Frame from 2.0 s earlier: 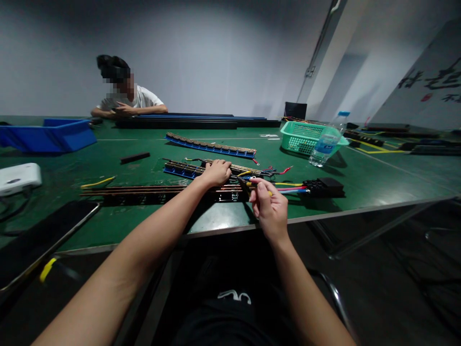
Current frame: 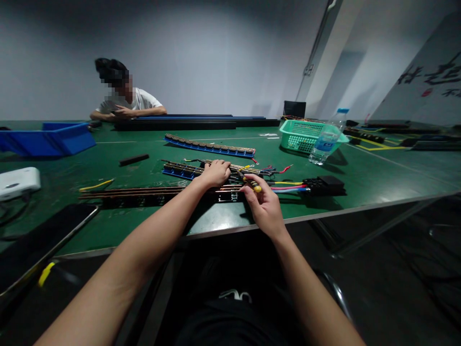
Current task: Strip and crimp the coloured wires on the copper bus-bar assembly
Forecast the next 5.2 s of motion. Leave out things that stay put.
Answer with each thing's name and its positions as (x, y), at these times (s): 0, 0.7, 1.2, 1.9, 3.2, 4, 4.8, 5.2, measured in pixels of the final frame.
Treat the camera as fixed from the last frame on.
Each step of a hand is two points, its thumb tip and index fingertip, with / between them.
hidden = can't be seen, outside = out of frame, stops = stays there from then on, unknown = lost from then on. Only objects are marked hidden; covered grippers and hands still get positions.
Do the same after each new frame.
yellow-handled pliers: (250, 185) (311, 207) (302, 202) (277, 208) (257, 191) (258, 191) (244, 189) (274, 178)
right hand: (244, 189)/(243, 178) (329, 207)/(323, 191) (307, 208)/(310, 191) (267, 217)/(266, 208) (263, 197)/(254, 184) (260, 189)/(254, 184) (238, 191)/(233, 193) (286, 176)/(278, 167)

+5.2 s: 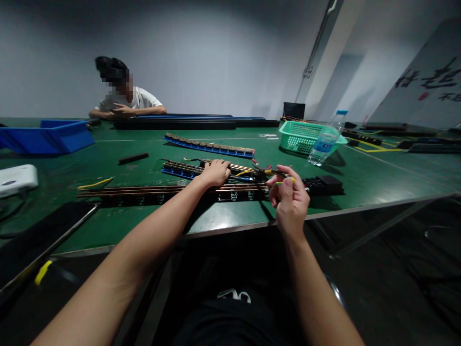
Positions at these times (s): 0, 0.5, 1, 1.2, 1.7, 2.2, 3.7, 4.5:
yellow-handled pliers: (274, 178) (290, 180) (289, 186) (303, 188) (320, 201) (299, 211) (292, 210) (265, 189)
right hand: (286, 176)/(278, 167) (307, 170)/(294, 168) (295, 180)/(291, 171) (301, 194)/(310, 174) (325, 211)/(335, 189) (285, 217)/(294, 196) (307, 202)/(302, 212) (260, 202)/(267, 183)

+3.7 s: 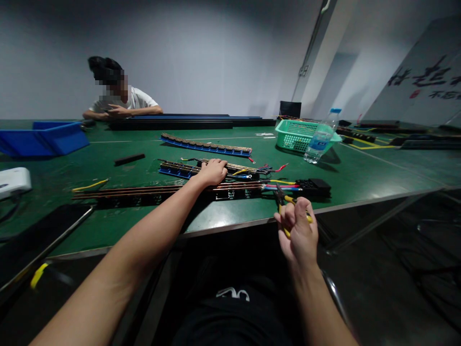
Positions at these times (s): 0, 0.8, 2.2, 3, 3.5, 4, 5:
yellow-handled pliers: (287, 207) (260, 187) (280, 177) (295, 188) (314, 198) (295, 200) (291, 200)
black connector block with coloured wires: (313, 188) (319, 183) stops
right hand: (302, 198)/(297, 208) (256, 200)/(263, 181) (273, 178)/(275, 168) (290, 192)/(303, 175) (333, 194)/(330, 176) (290, 206)/(291, 193) (289, 192)/(285, 188)

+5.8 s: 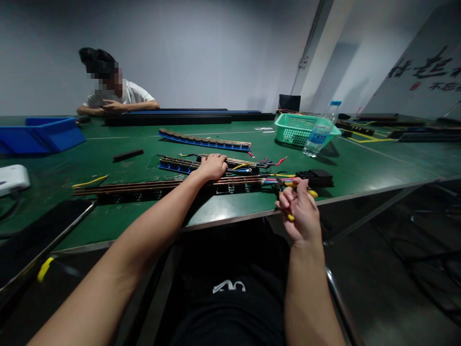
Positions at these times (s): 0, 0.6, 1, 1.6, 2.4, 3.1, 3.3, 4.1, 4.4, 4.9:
yellow-handled pliers: (290, 196) (268, 189) (252, 183) (251, 185) (277, 177) (295, 195) (305, 204) (273, 193) (272, 191) (283, 190)
black connector block with coloured wires: (315, 179) (315, 179) (315, 179) (315, 179) (315, 179) (315, 179) (315, 179) (317, 172) (319, 157) (320, 169)
right hand: (305, 177)/(293, 182) (289, 184)/(271, 176) (266, 173)/(252, 166) (259, 183)/(252, 173) (275, 171)/(270, 165) (313, 198)/(304, 184) (340, 211)/(313, 190) (261, 200)/(263, 187) (254, 205)/(255, 193) (272, 184)/(278, 184)

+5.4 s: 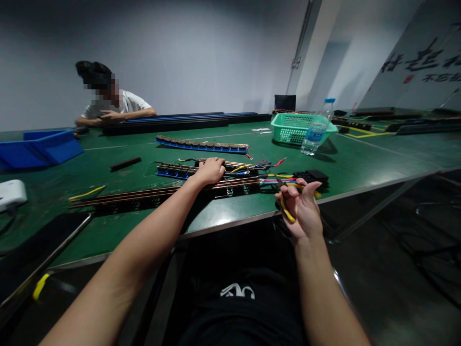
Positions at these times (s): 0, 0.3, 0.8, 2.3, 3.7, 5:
yellow-handled pliers: (290, 197) (277, 202) (247, 185) (284, 178) (308, 192) (293, 189)
right hand: (317, 179)/(298, 184) (257, 206)/(267, 199) (260, 169)/(242, 171) (296, 171)/(289, 162) (317, 195)/(324, 176) (302, 181)/(296, 184)

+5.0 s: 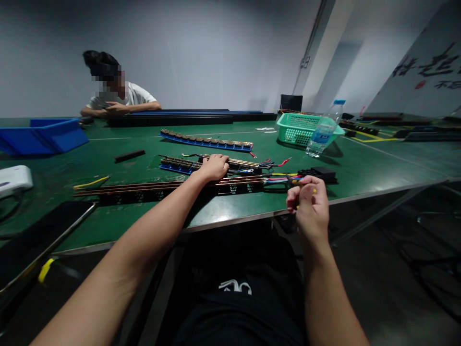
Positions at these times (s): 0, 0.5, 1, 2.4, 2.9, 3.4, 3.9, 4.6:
yellow-handled pliers: (298, 189) (293, 203) (251, 181) (270, 177) (296, 173) (279, 177) (293, 178) (299, 196)
right hand: (309, 182)/(302, 185) (275, 212)/(285, 196) (266, 171)/(256, 171) (266, 184)/(265, 171) (313, 165)/(309, 156) (274, 172)/(270, 170) (301, 175)/(300, 165) (294, 202)/(297, 187)

